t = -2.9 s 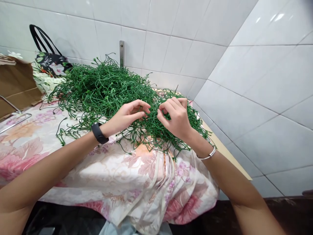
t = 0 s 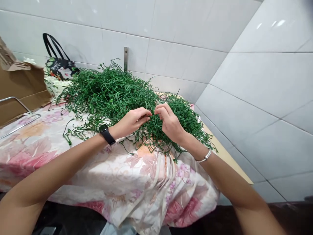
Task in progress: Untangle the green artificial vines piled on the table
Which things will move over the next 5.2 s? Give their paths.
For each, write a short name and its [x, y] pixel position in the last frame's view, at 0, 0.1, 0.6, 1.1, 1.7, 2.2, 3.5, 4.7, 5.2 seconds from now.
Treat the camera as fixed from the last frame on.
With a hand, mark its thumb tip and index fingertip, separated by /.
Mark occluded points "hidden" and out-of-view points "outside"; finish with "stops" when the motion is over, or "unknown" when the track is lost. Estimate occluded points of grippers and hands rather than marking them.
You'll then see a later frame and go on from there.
left hand: [149, 118]/[153, 116] [149, 118]/[152, 115] [149, 120]/[147, 119] [150, 121]/[147, 122] [151, 119]/[149, 118] [151, 120]/[150, 119] [147, 116]/[144, 121] [152, 120]/[153, 115] [150, 120]/[152, 117]
right hand: [164, 116]/[155, 116] [161, 117]/[153, 116] [153, 118]/[154, 120] [152, 121]/[155, 123] [153, 120]/[155, 122] [154, 119]/[152, 121] [166, 109]/[171, 118] [157, 115]/[154, 116] [157, 116]/[154, 118]

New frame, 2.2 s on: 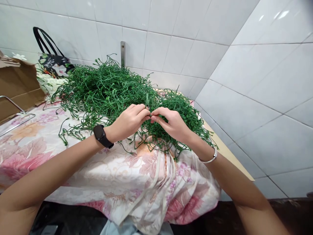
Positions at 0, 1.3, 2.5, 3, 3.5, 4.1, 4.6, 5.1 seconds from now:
left hand: [150, 117]/[148, 116] [145, 114]/[142, 118] [151, 117]/[152, 113] [149, 118]/[151, 115] [153, 120]/[151, 117] [146, 123]/[149, 121] [148, 119]/[150, 118] [148, 119]/[147, 118]
right hand: [153, 117]/[151, 119] [165, 106]/[171, 115] [156, 112]/[153, 113] [156, 114]/[154, 115] [154, 116]/[152, 116] [154, 118]/[151, 120] stops

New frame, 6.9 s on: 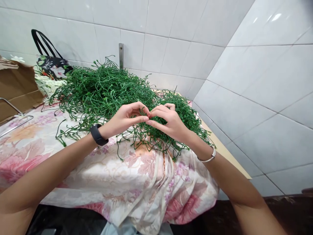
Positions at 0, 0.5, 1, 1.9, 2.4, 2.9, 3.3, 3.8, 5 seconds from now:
green artificial vine sprig: [148, 116] [146, 117] [146, 115] [150, 121] [161, 153] [147, 176] [139, 181] [134, 182] [136, 173]
left hand: [150, 119]/[150, 115] [148, 123]/[147, 116] [147, 118]/[148, 114] [144, 121]/[143, 122] [159, 157]/[156, 153] [156, 184]/[152, 182] [145, 187]/[147, 185] [132, 177]/[139, 154] [131, 185]/[140, 165]
right hand: [148, 123]/[148, 120] [150, 120]/[147, 120] [151, 118]/[148, 117] [152, 123]/[151, 126] [165, 154]/[158, 152] [183, 158]/[174, 151] [185, 82]/[179, 80] [163, 127]/[154, 121] [140, 180]/[136, 175]

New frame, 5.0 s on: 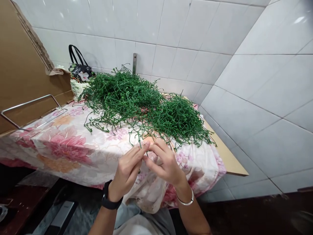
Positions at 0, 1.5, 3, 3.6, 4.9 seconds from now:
green artificial vine sprig: [146, 150] [181, 96] hidden hidden hidden
branched green artificial vine sprig: hidden hidden [163, 80] [165, 81] [149, 69]
left hand: [141, 159]/[149, 144] [157, 104]/[157, 105] [163, 79]/[158, 80] [164, 82]/[161, 87] [152, 62]/[154, 69]
right hand: [148, 156]/[145, 152] [181, 88]/[181, 91] [165, 80]/[164, 86] [165, 84]/[164, 87] [173, 85]/[173, 87]

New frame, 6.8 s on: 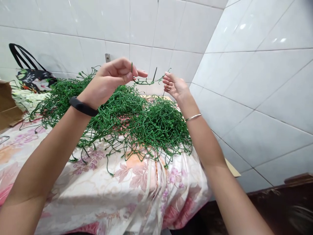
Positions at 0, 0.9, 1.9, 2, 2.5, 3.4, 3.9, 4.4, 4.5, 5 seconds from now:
large tangle of green artificial vines: [95, 108] [95, 108] [94, 103] [96, 103] [92, 100] [92, 94] [85, 92] [89, 101] stops
branched green artificial vine sprig: [149, 81] [168, 85] hidden hidden hidden hidden hidden hidden hidden hidden
left hand: [137, 75]/[134, 76] [132, 81]/[135, 75] [100, 114]/[112, 89] [98, 110]/[111, 90] [97, 89]/[100, 86] [82, 80]/[82, 71] [58, 72]/[51, 62] [85, 90]/[88, 81] [87, 95]/[90, 88] [92, 103]/[103, 93]
right hand: [166, 71]/[163, 76] [182, 84]/[182, 84] [158, 85]/[156, 89] [152, 86]/[151, 88] [129, 111]/[122, 83] [108, 61]/[114, 66] [96, 24]/[96, 28] [93, 49]/[92, 51] [96, 63]/[97, 65] [87, 113]/[100, 112]

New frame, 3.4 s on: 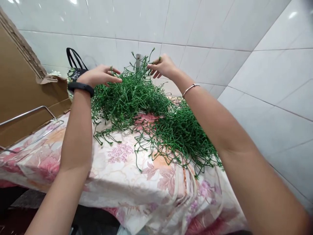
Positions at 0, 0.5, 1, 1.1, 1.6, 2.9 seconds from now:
large tangle of green artificial vines: [128, 95] [125, 94] [128, 102] [128, 102] [128, 102] [126, 96]
left hand: [122, 82]/[122, 74] [106, 75]/[100, 66] [125, 91]/[125, 83] [125, 96]/[126, 89] [129, 104]/[136, 94] [115, 73]/[108, 73]
right hand: [145, 64]/[150, 69] [143, 30]/[141, 35] [138, 54]/[135, 56] [138, 68]/[138, 69] [130, 115]/[138, 114] [154, 62]/[152, 61]

